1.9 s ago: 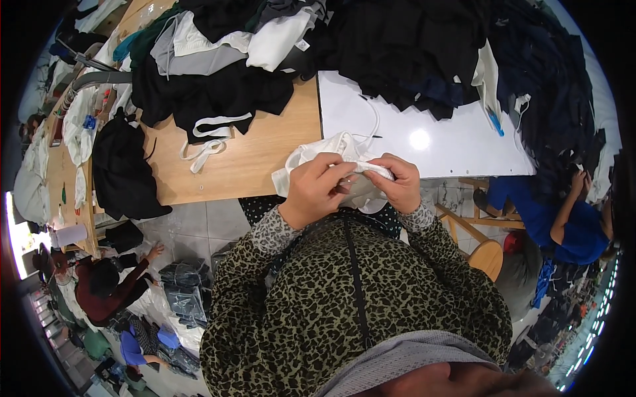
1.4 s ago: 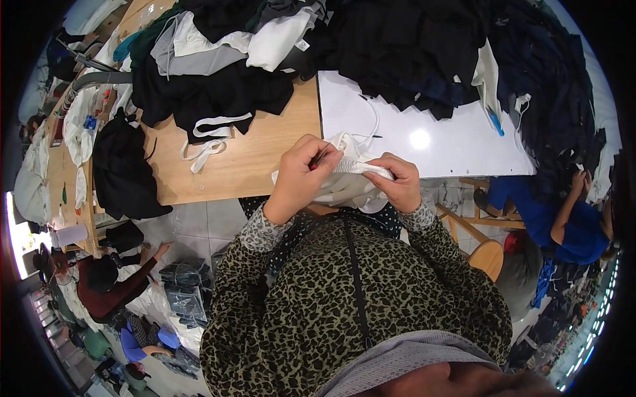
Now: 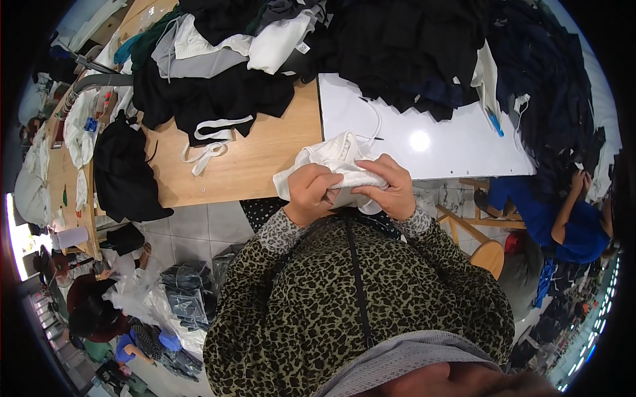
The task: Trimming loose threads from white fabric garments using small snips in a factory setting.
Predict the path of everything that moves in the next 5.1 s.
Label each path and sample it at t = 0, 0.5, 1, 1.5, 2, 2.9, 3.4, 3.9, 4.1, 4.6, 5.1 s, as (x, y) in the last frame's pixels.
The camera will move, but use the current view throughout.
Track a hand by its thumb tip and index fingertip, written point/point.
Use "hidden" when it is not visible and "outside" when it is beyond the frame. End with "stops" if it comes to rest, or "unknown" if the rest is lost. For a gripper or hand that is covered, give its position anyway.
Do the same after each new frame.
white drawstring shorts: (340, 167) (345, 169) (340, 162) (340, 163) (345, 177) stops
small red thread snips: (327, 182) (333, 183) (335, 188) (337, 178) (336, 175) (335, 168) (344, 172) (344, 170) (333, 166) (338, 176) (330, 172)
left hand: (335, 181)/(338, 177) (344, 182)/(344, 166) (349, 194)/(348, 166) (357, 175)/(355, 169) (354, 167)/(351, 164) (347, 174)/(344, 153) (352, 183)/(343, 163) (351, 184)/(342, 165) (345, 179)/(334, 157) (344, 187)/(338, 167) (345, 183)/(337, 158)
right hand: (358, 189)/(358, 167) (359, 181)/(359, 172) (370, 179)/(367, 167) (368, 181)/(364, 171) (353, 182)/(356, 173) (355, 174)/(357, 166) (357, 173)/(359, 163) (359, 174)/(360, 164) (363, 174)/(363, 165) (364, 177)/(364, 166) (365, 180)/(363, 169)

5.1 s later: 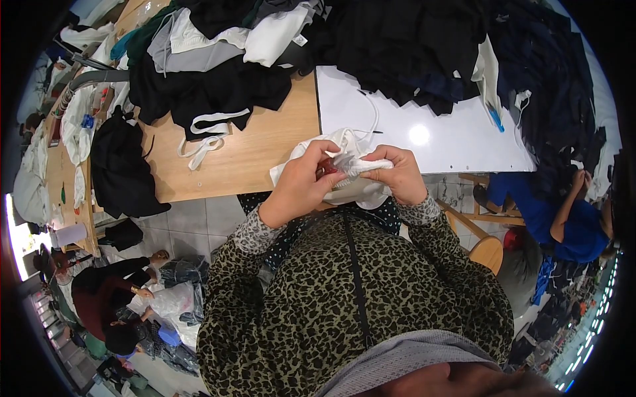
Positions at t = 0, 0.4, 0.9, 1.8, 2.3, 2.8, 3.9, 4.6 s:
small red thread snips: (328, 166) (345, 174) (353, 177) (342, 168) (343, 166) (341, 159) (340, 169) (344, 168)
left hand: (343, 177)/(335, 151) (351, 175)/(351, 164) (341, 175)/(345, 168) (355, 178)/(341, 160) (355, 176)/(341, 157) (353, 162)/(347, 153) (346, 182)/(344, 156) (348, 179)/(345, 163)

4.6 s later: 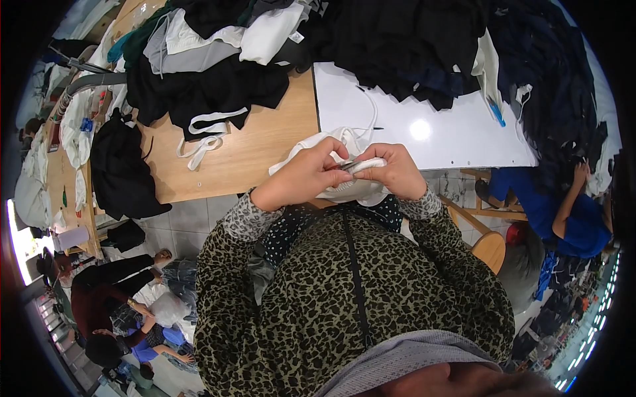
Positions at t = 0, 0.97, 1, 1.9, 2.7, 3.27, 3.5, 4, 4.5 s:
white drawstring shorts: (348, 175) (348, 172) (347, 172) hidden (349, 179) (339, 171) (332, 182) (339, 179) (339, 180)
small red thread snips: (342, 166) (323, 159) (325, 159) (341, 159) (342, 157) (312, 151) (304, 153) (285, 160) (290, 161)
left hand: (346, 177)/(343, 160) (344, 170)/(334, 149) (343, 168)/(335, 148) (351, 173)/(341, 152) (352, 170)/(344, 151) (325, 160)/(328, 153) (313, 146)/(312, 145) (317, 176)/(313, 151) (313, 177)/(310, 159)
right hand: (357, 175)/(357, 165) (361, 162)/(356, 153) (360, 163)/(356, 153) unknown

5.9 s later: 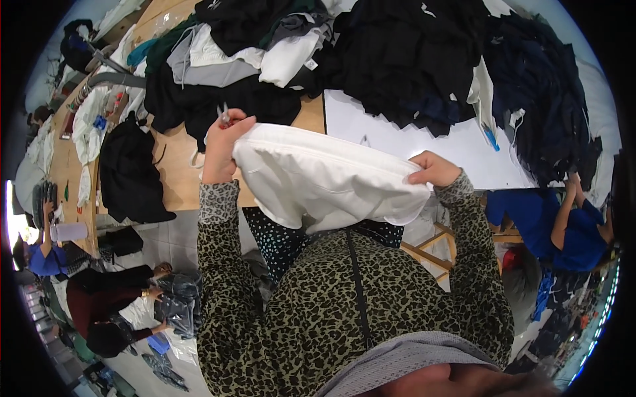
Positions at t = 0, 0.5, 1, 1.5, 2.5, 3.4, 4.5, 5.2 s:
white drawstring shorts: (330, 179) (338, 172) (359, 141) (325, 157) (332, 165) (349, 159) (371, 169) (373, 166)
small red thread snips: (225, 117) (233, 109) (317, 57) (241, 97) (232, 128) hidden (266, 227) (304, 201)
left hand: (251, 120)/(244, 118) (258, 115)/(249, 112) (345, 75)/(346, 47) (258, 96)/(255, 100) (248, 129)/(248, 129) (355, 144)/(360, 131) (281, 221)/(281, 217) (317, 199)/(311, 193)
right hand: (408, 181)/(397, 177) (408, 154)/(399, 156) (367, 82)/(373, 86) (392, 205)/(388, 210) (440, 197)/(435, 196) (424, 142)/(423, 136) (420, 161)/(412, 145) (414, 141)/(413, 137)

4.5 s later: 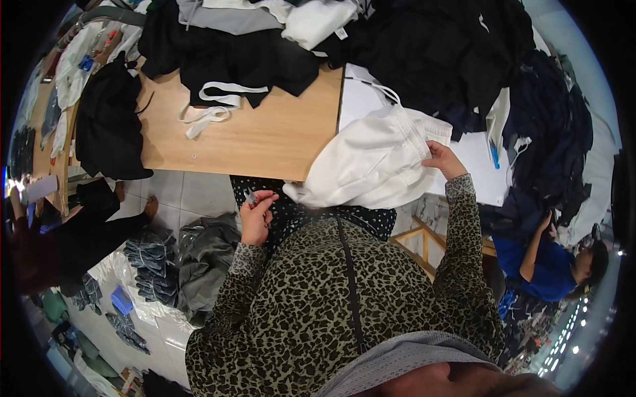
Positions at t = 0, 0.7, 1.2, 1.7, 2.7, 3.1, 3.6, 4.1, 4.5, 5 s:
white drawstring shorts: (373, 159) (377, 158) (402, 167) (530, 176) outside outside outside (503, 9) (516, 22) (515, 19)
small red thread snips: (250, 200) (296, 179) hidden hidden (260, 143) stops
left hand: (268, 196)/(268, 192) (310, 179)/(305, 171) (415, 183)/(417, 175) (286, 112)/(285, 102) (263, 144)/(258, 138) (266, 141)/(260, 134) (263, 146)/(257, 139) stops
right hand: (423, 162)/(418, 144) (421, 141)/(420, 137) (441, 232)/(450, 208) unknown

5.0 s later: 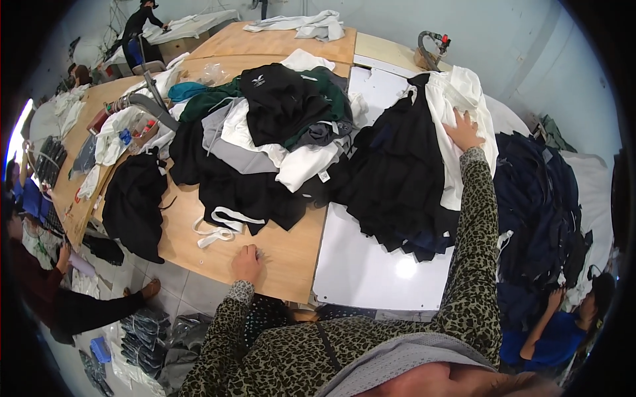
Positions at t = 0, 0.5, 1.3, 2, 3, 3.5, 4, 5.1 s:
small red thread snips: (258, 254) (260, 255) (267, 256) (269, 260) (265, 255) (267, 254) (269, 264) (334, 282)
white garment with label: (307, 165) (307, 165) (307, 165) (307, 165) (307, 165) (335, 99) (416, 231) (320, 281)
black shorts with white logo: (281, 102) (281, 102) (281, 102) (285, 101) (254, 139) stops
left hand: (258, 256)/(255, 249) (262, 256)/(257, 250) (265, 257)/(261, 253) (269, 259)/(265, 254) (269, 253)/(262, 250) (268, 252)/(263, 248) (291, 263)/(257, 223) (349, 289)/(345, 286)
right hand: (442, 126)/(455, 108) (442, 120)/(459, 104) (434, 125)/(447, 101) (287, 137)/(299, 104) (283, 181)/(282, 152) (380, 48)/(372, 35) outside/(395, 3) (362, 285)/(349, 280)

